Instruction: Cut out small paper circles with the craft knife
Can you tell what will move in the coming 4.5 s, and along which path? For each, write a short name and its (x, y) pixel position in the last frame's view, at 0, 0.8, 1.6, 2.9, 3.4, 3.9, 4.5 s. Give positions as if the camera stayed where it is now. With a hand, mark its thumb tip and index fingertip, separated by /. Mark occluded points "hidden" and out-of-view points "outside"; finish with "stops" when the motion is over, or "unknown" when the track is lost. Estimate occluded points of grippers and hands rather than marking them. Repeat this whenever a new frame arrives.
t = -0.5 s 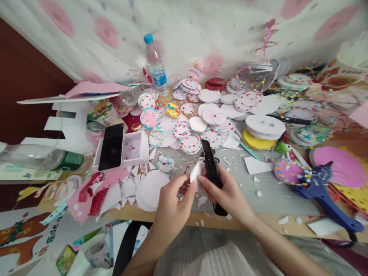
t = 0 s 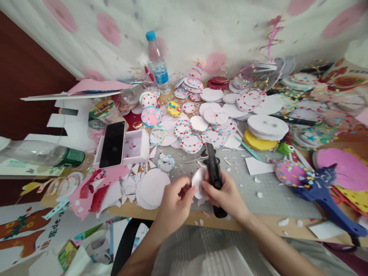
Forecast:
black craft knife: (215, 179) (226, 188) (227, 205) (224, 209) (219, 200) (233, 208) (226, 205)
small paper disc with white back and dotted pink face: (199, 182) (202, 189) (189, 183) (191, 187) stops
left hand: (197, 186)/(193, 196) (195, 193)/(191, 173) (203, 195)/(184, 173) (203, 202)/(188, 175) (202, 197)/(186, 176) (202, 201)/(188, 176) (201, 201)/(187, 177)
right hand: (199, 181)/(207, 180) (211, 182)/(214, 178) (228, 210)/(220, 205) (227, 216)/(213, 197) (224, 206)/(210, 192) (235, 212)/(222, 202) (231, 210)/(217, 198)

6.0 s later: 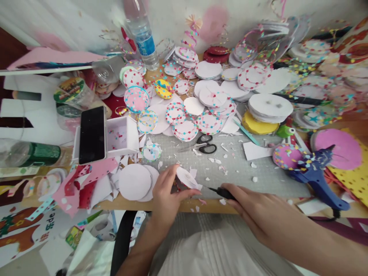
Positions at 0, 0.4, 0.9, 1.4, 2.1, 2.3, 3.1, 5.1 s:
black craft knife: (229, 195) (226, 203) (225, 201) (224, 201) (218, 195) (213, 191) (220, 190) hidden
left hand: (198, 190)/(182, 167) (201, 192)/(184, 167) (202, 193)/(185, 167) (202, 192)/(185, 167) (203, 191)/(183, 166) (200, 190)/(181, 167) (202, 188)/(189, 162) (177, 179)/(192, 161)
right hand: (234, 201)/(221, 192) (233, 209)/(218, 198) (231, 209)/(218, 196) (231, 207)/(220, 198) (239, 206)/(218, 193) (233, 200)/(216, 189) (222, 197)/(222, 198) unknown

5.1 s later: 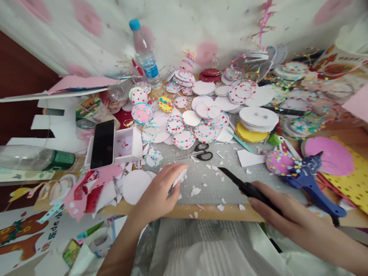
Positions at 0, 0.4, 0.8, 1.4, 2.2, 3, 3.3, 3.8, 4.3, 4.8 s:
black craft knife: hidden (245, 193) (246, 188) (216, 181) (219, 175) (244, 179) (250, 183) (233, 190) (229, 189) (237, 196)
small paper disc with white back and dotted pink face: (179, 178) (185, 165) (193, 186) (194, 185) (198, 180) (200, 174) stops
left hand: (175, 183)/(188, 166) (176, 169)/(191, 161) (182, 180)/(191, 168) (184, 188)/(193, 180) (186, 185)/(189, 175) (204, 186)/(203, 163) (198, 184)/(205, 160) (197, 185)/(199, 156) (204, 184)/(201, 158) (202, 184)/(202, 160)

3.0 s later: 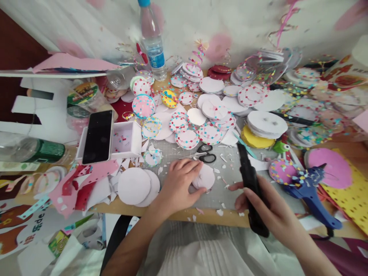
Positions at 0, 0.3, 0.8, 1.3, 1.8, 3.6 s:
black craft knife: (251, 186) (256, 191) (238, 196) (233, 195) (241, 204) hidden
left hand: (207, 190)/(208, 165) (200, 187)/(211, 163) (198, 188)/(204, 158) (206, 188)/(206, 160) stops
right hand: (246, 189)/(239, 186) (257, 201)/(253, 178) (241, 205)/(226, 178) (238, 203)/(225, 177) (250, 211)/(231, 184) unknown

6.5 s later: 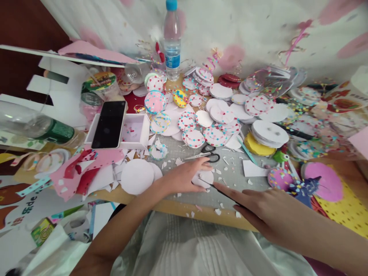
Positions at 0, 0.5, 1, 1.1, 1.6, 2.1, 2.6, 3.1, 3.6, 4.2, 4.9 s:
black craft knife: (237, 204) (235, 202) (238, 203) (251, 208) (239, 176) (246, 185) stops
small paper disc with white back and dotted pink face: (203, 178) (203, 178) (203, 177) (203, 178) (201, 175) (204, 174) (204, 181) (203, 184) (205, 187) (204, 188) (197, 197)
left hand: (207, 195)/(214, 159) (205, 192)/(214, 162) (204, 190)/(214, 168) (205, 191)/(213, 166) (202, 183)/(205, 163) (204, 182)/(200, 171) (203, 185)/(198, 174) (202, 185)/(198, 173) (204, 188)/(201, 198) (203, 187)/(201, 196) (192, 205)/(189, 217)
right hand: (240, 204)/(216, 183) (241, 204)/(215, 182) (251, 207)/(223, 186) (260, 211)/(233, 189) (241, 186)/(240, 166) (210, 184)/(207, 178) (205, 180)/(206, 187) (206, 179)/(207, 187) (208, 183)/(209, 195) (208, 181)/(209, 194) (199, 205)/(202, 210)

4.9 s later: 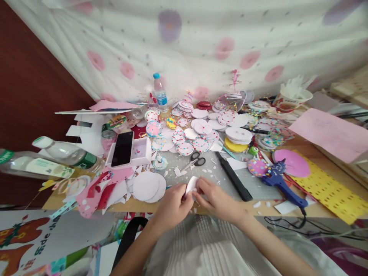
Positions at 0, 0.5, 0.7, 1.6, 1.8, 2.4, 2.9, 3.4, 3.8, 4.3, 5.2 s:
small paper disc with white back and dotted pink face: (191, 186) (191, 190) (192, 188) (187, 186) (188, 190) (190, 186) (191, 186) (188, 180) (184, 167) (180, 165) (177, 166)
tiny white scrap: hidden hidden hidden hidden hidden hidden hidden (196, 179) (202, 175) (203, 175) (196, 179)
left hand: (189, 193)/(188, 202) (189, 198)/(189, 205) (189, 196)/(190, 202) (186, 187)/(182, 196) (186, 191)/(182, 199) (188, 193)/(185, 200) (189, 191)/(187, 197) (185, 181)/(184, 189) (174, 173)/(183, 167) (175, 168)/(180, 165) (194, 181)/(196, 180)
right hand: (194, 193)/(198, 196) (194, 196)/(195, 198) (193, 194)/(193, 194) (188, 194)/(194, 195) (188, 193)/(194, 198) (192, 193)/(192, 195) (192, 192)/(192, 192) (194, 181)/(196, 187) (200, 177)/(196, 177) (202, 177)/(199, 176) (200, 182)/(197, 180)

